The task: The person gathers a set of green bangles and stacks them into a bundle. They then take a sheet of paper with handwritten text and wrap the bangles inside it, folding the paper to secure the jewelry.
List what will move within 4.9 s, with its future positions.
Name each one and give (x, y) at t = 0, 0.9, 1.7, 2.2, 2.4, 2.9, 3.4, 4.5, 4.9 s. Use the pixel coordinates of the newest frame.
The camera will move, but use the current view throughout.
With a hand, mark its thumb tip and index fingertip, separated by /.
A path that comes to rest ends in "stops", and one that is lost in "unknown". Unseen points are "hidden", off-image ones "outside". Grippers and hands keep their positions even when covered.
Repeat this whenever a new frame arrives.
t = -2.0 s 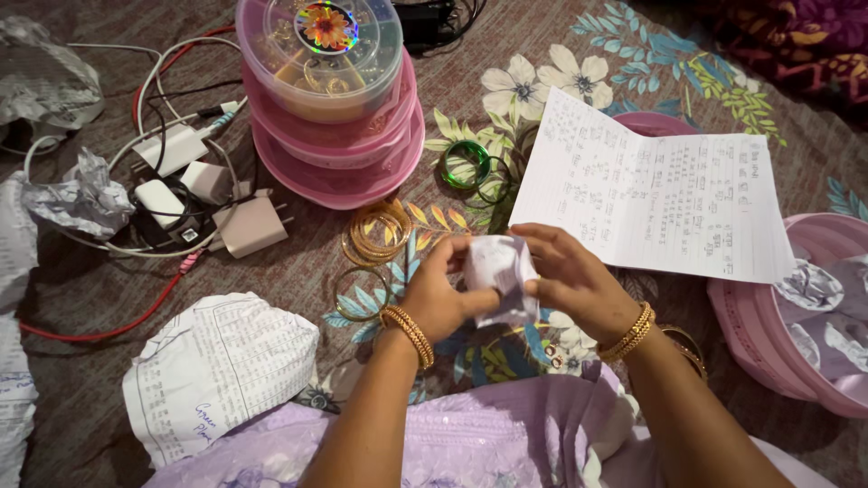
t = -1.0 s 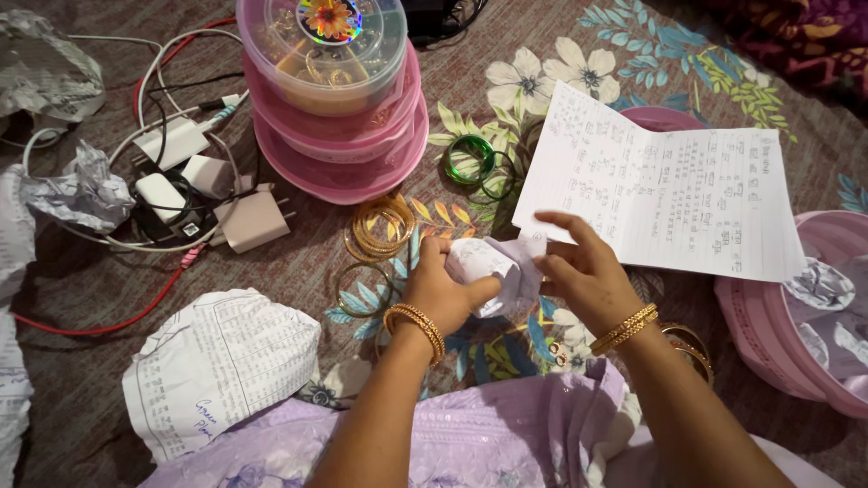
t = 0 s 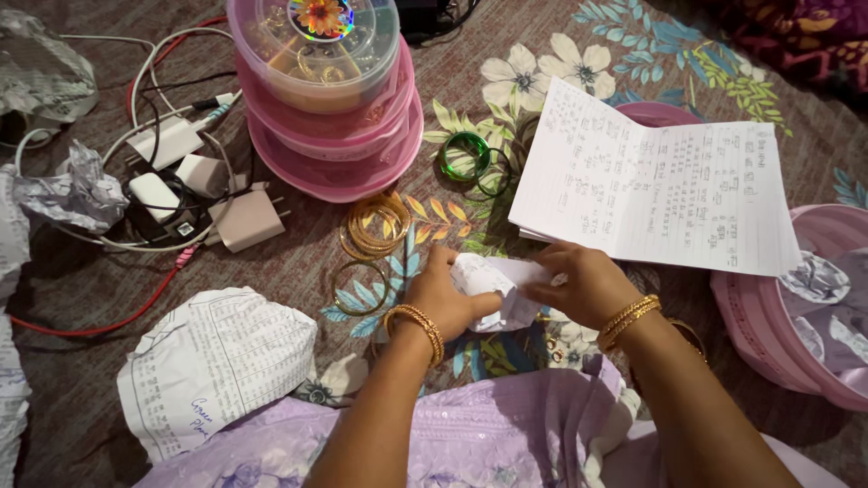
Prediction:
paper-wrapped bangle bundle: (498, 290) (500, 294) (498, 293) (493, 292) (483, 291) (482, 284) (482, 288) (479, 291) (489, 276)
left hand: (498, 305)/(454, 259) (500, 298)/(455, 262) (494, 292)/(452, 263) (491, 298)/(447, 262) (488, 300)/(448, 268) (477, 283)/(452, 274) (485, 286)/(447, 274) (483, 290)/(448, 263) (486, 299)/(472, 238)
right hand: (525, 296)/(534, 272) (540, 323)/(533, 313) (535, 328)/(527, 318) (523, 314)/(519, 296) (502, 308)/(498, 293) (495, 283)/(525, 237) (528, 268)/(491, 263) (498, 293)/(497, 273) (503, 300)/(507, 247)

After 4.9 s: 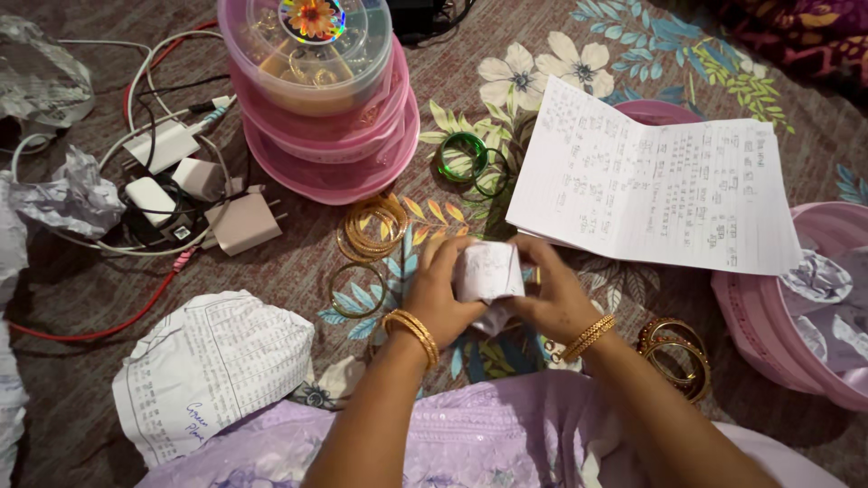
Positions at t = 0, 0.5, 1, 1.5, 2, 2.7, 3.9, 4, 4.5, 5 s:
paper-wrapped bangle bundle: (488, 277) (500, 278) (494, 283) (451, 258) (470, 262) (484, 262) (529, 304) (529, 305) (501, 287) (509, 297)
left hand: (485, 299)/(471, 238) (488, 304)/(485, 237) (496, 311)/(478, 250) (446, 266)/(424, 234) (463, 271)/(440, 239) (501, 271)/(471, 236) (495, 290)/(496, 273) (492, 294)/(499, 273) (477, 279)/(475, 256) (485, 302)/(489, 270)
right hand: (502, 300)/(507, 247) (508, 303)/(514, 246) (508, 298)/(504, 245) (493, 310)/(488, 238) (486, 287)/(490, 240) (501, 280)/(502, 238) (528, 291)/(525, 277) (526, 295)/(524, 279) (517, 294)/(498, 260) (524, 290)/(506, 265)

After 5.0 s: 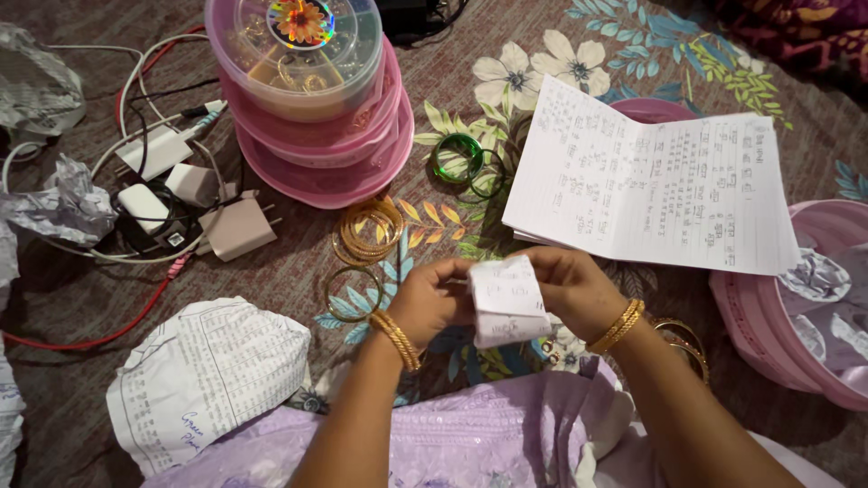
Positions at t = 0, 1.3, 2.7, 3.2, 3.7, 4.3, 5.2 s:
paper-wrapped bangle bundle: (507, 301) (503, 292) hidden (866, 338) outside stops
left hand: (482, 306)/(486, 274) (470, 286)/(472, 265) (452, 270)/(440, 260) (459, 282)/(449, 267) (423, 277)/(415, 257) (393, 355)/(404, 326) (398, 311)/(388, 294)

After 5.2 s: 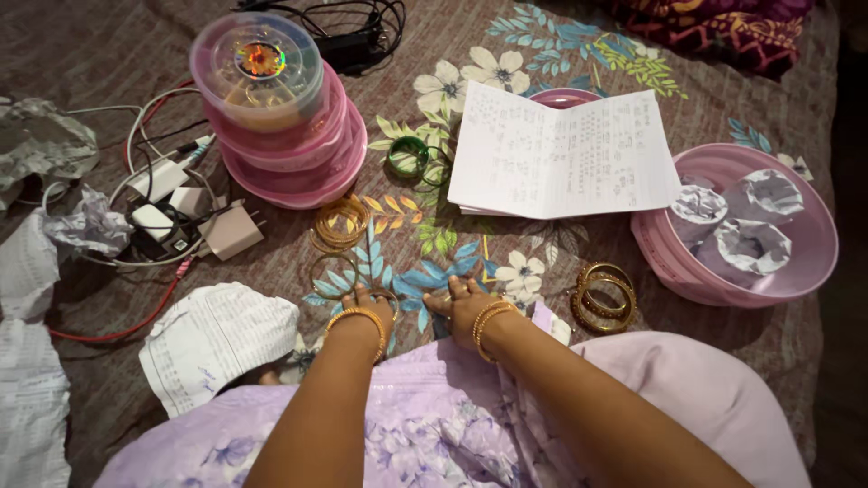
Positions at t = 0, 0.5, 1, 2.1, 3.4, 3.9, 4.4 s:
pair of ornate gold bangles: (604, 298) (604, 298) (604, 298) (604, 298) (604, 298) (589, 280) (458, 260)
left hand: (383, 302)/(375, 289) (386, 332)/(379, 299) (388, 325)/(383, 302) (385, 319)/(378, 298) (384, 316)/(380, 293) (381, 321)/(378, 292) (391, 339)/(388, 308)
right hand: (453, 323)/(423, 297) (455, 332)/(425, 303) (474, 315)/(470, 288) (477, 301)/(469, 274) (556, 280)/(578, 241) (560, 269)/(569, 238) (454, 301)/(428, 283)

